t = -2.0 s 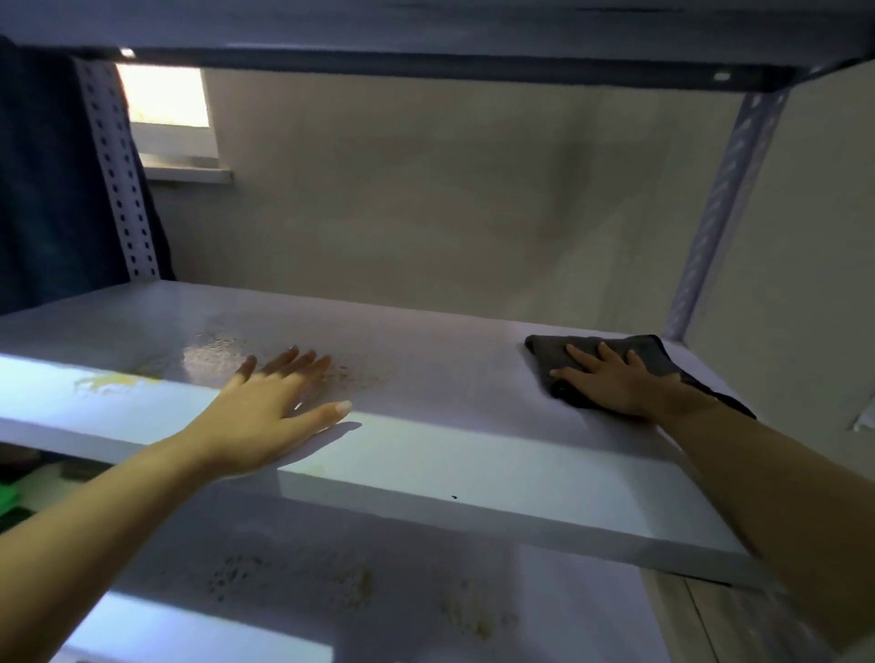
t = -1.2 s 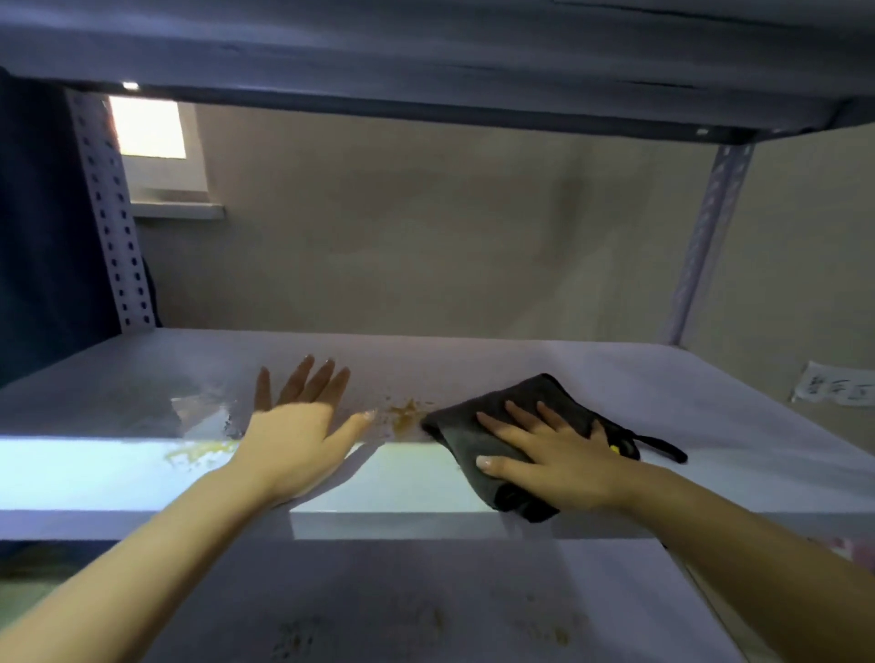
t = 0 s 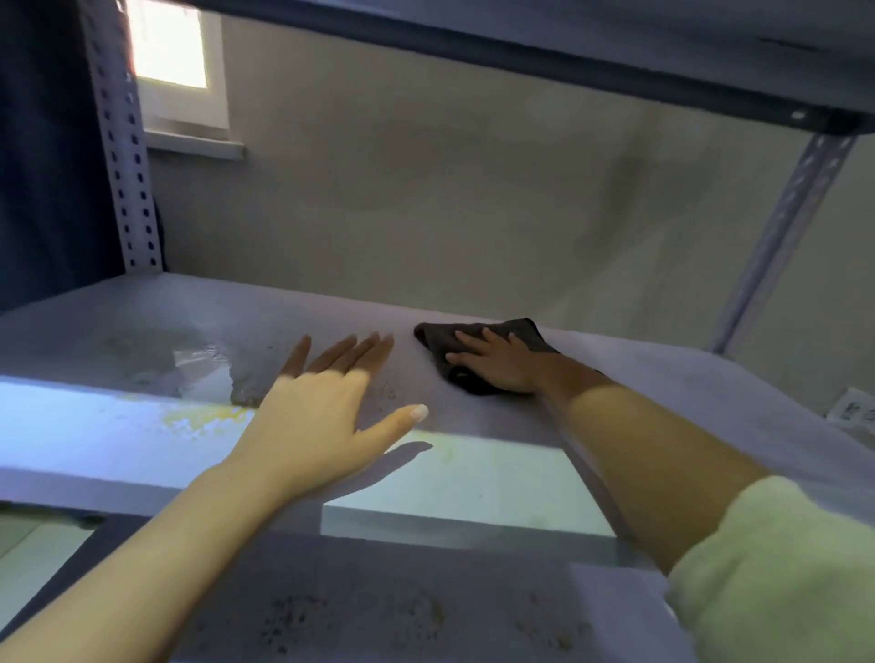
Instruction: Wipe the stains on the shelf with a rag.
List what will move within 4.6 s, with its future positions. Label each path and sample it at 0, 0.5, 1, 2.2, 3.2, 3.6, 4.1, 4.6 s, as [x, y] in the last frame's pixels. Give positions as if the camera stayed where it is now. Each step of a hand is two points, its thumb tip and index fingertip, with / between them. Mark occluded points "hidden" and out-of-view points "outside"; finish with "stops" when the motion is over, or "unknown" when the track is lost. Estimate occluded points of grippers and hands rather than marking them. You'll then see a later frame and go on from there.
dark gray and yellow rag: [489, 354] [493, 349] [405, 442] [355, 349] [258, 365] [148, 406] [135, 392] [205, 306]
left hand: [419, 404]/[388, 322] [407, 405]/[387, 324] [272, 400]/[267, 322] [108, 403]/[127, 326] [13, 373]/[38, 326] outside/[14, 324] [3, 374]/[13, 366] outside/[3, 318]
right hand: [441, 358]/[448, 343] [449, 359]/[446, 343] [347, 476]/[345, 406] [295, 351]/[319, 330] [180, 367]/[212, 335] [80, 418]/[93, 367] [99, 400]/[80, 365] [164, 297]/[204, 290]

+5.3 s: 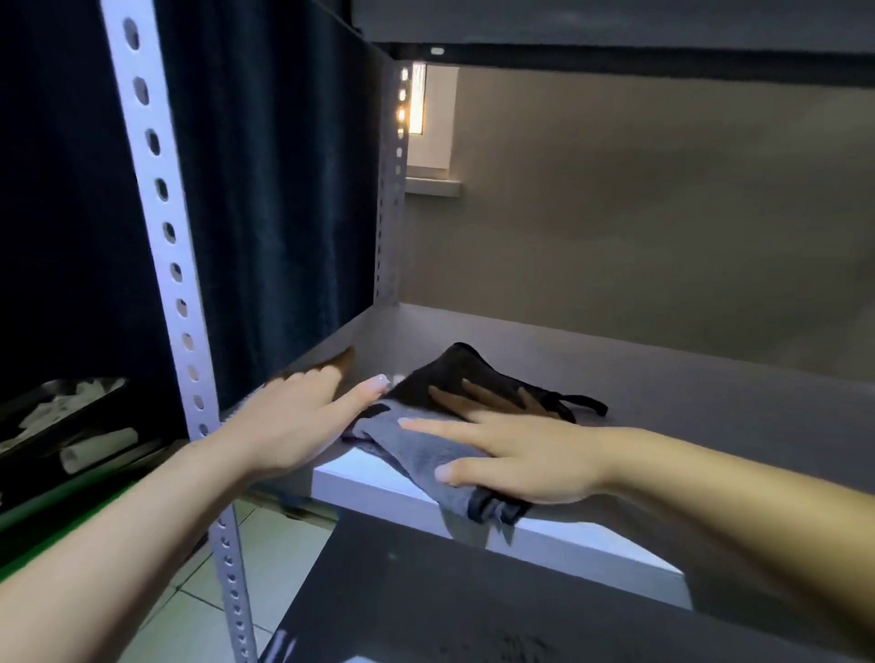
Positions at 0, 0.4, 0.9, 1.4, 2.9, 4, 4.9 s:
dark gray and yellow rag: [458, 424] [586, 386] [622, 392] [560, 352] [581, 475] outside outside
left hand: [384, 375]/[351, 395] [488, 421]/[439, 397] [528, 433]/[463, 431] [511, 413]/[472, 401] [376, 464]/[314, 478] outside/[759, 529] outside
right hand: [436, 470]/[401, 415] [547, 399]/[530, 372] [595, 401]/[573, 370] [530, 358]/[516, 349] [492, 492]/[504, 416] outside outside

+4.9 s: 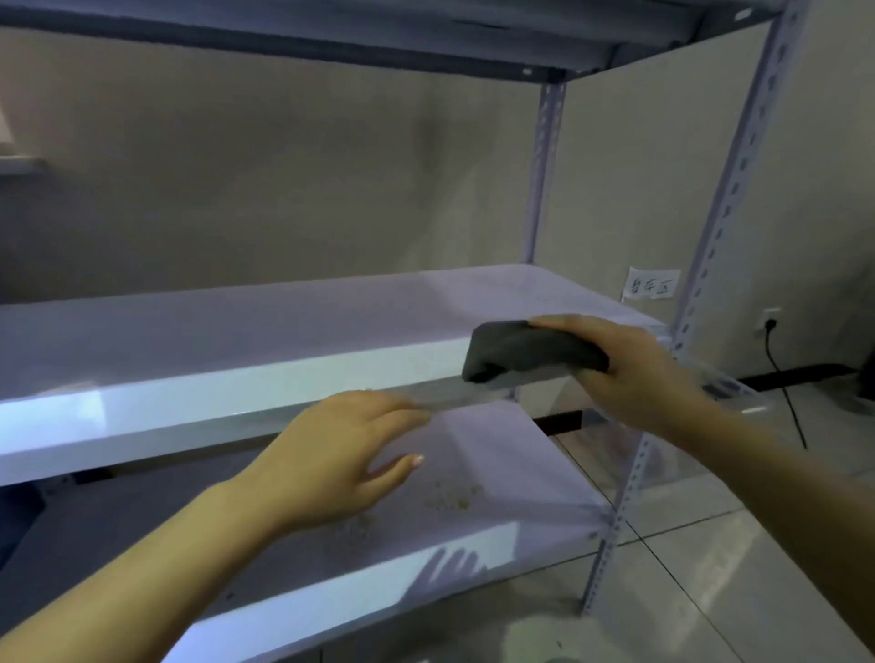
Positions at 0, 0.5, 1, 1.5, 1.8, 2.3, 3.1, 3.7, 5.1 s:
dark gray and yellow rag: [530, 350] [582, 476] [537, 511] [552, 497] [506, 491] [492, 478] [462, 456] [448, 528] [389, 507]
left hand: [419, 457]/[426, 419] [463, 555]/[451, 504] [445, 591]/[432, 543] [440, 566]/[416, 527] [439, 565]/[415, 532] [437, 571]/[412, 540] [391, 563]/[367, 528] [342, 565]/[318, 540] [331, 570]/[301, 551]
right hand: [561, 362]/[528, 319] [598, 479]/[581, 448] [514, 515]/[510, 493] [523, 495]/[525, 478] [477, 504]/[476, 481] [460, 496]/[466, 466] [423, 462]/[434, 440] [425, 551]/[414, 519] [363, 522]/[354, 499]

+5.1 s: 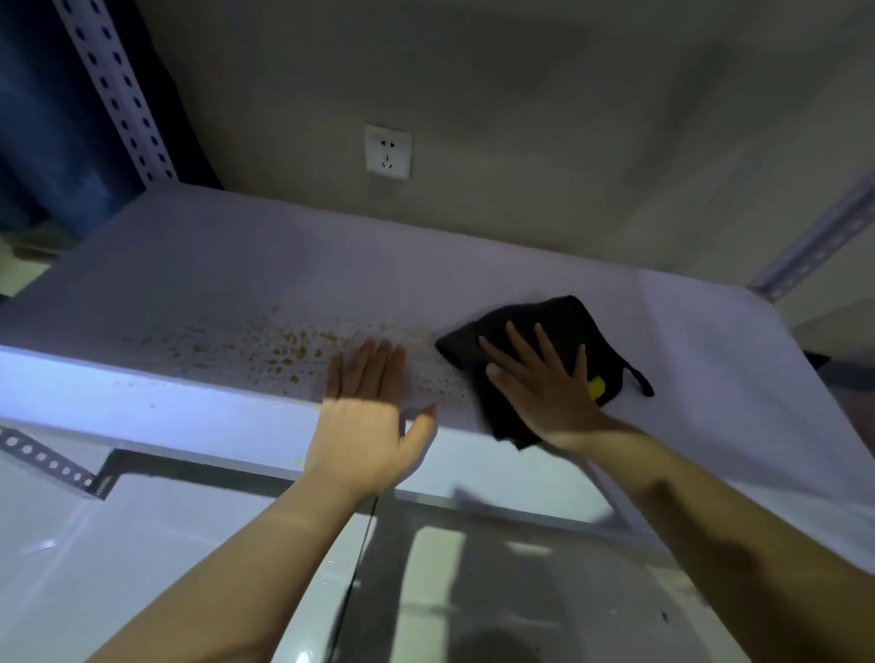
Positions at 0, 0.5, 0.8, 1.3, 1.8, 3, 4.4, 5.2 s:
dark gray and yellow rag: [533, 366] [543, 395] [551, 425] [430, 430] [483, 396] [248, 324] [195, 387] [255, 381]
left hand: [426, 412]/[393, 365] [418, 407]/[393, 364] [404, 422]/[378, 390] [246, 359]/[222, 307] [153, 340]/[136, 300] [119, 363]/[66, 280] [136, 409]/[182, 359] [198, 309]/[221, 331]
right hand: [489, 369]/[484, 332] [488, 378]/[511, 332] [490, 407]/[528, 359] [348, 400]/[413, 355] [437, 375]/[454, 335] [201, 323]/[200, 285] [194, 440]/[188, 376] [277, 322]/[284, 325]

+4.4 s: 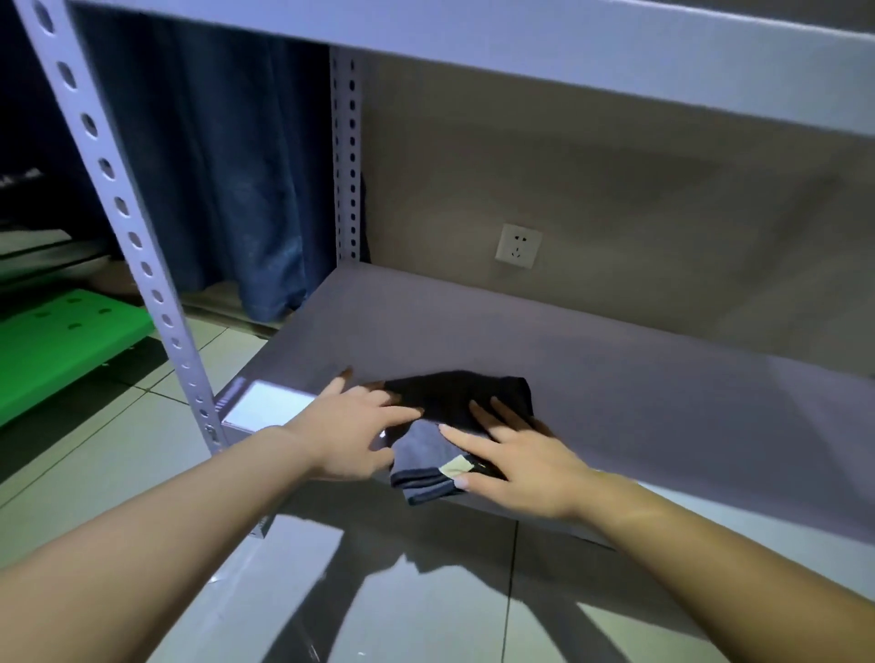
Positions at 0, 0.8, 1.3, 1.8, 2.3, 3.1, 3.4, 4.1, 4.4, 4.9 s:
dark gray and yellow rag: [451, 427] [533, 422] [530, 429] [538, 261] [527, 381] [498, 366] [542, 425] [461, 379] [396, 374] [458, 314]
left hand: [399, 442]/[424, 404] [492, 362]/[516, 379] [491, 320]/[488, 337] [457, 241]/[471, 249] [471, 353]/[471, 372] [387, 354]/[390, 320] [346, 372]/[336, 344] [318, 354]/[308, 336] [322, 364]/[316, 345] [331, 353]/[320, 326]
right hand: [455, 472]/[441, 418] [556, 376]/[548, 379] [611, 360]/[601, 368] [608, 269]/[599, 268] [590, 350]/[583, 341] [461, 375]/[466, 340] [507, 447]/[499, 400] [418, 389]/[425, 349] [359, 388]/[357, 350] [420, 312]/[438, 292]

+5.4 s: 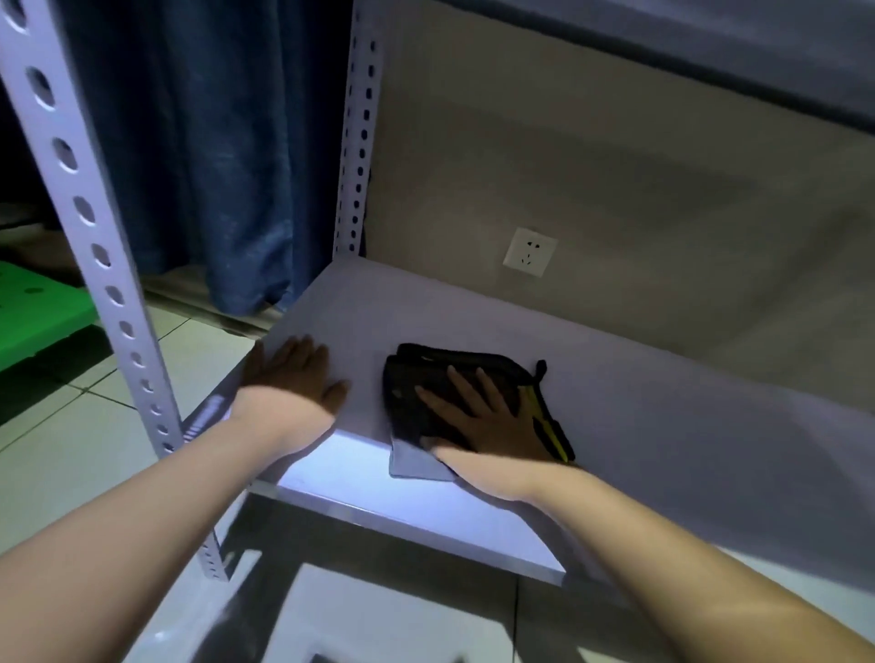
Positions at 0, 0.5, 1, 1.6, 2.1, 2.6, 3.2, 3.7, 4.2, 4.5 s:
dark gray and yellow rag: [465, 413] [731, 485] outside [872, 568] [550, 511] [687, 490] [684, 482] [613, 483] [530, 486] [540, 491]
left hand: [343, 376]/[327, 339] [500, 430]/[481, 381] [643, 462]/[620, 417] [656, 490]/[611, 426] [469, 458]/[439, 422] [474, 454]/[455, 402] [478, 499]/[451, 409] [474, 514]/[449, 416] [465, 515]/[428, 421] [429, 497]/[394, 400]
right hand: [424, 437]/[416, 385] [679, 475]/[695, 437] [835, 577]/[815, 517] [802, 531]/[814, 497] [503, 550]/[494, 467] [634, 487]/[644, 442] [627, 478]/[636, 433] [551, 490]/[561, 432] [478, 499]/[474, 443] [510, 525]/[490, 461]

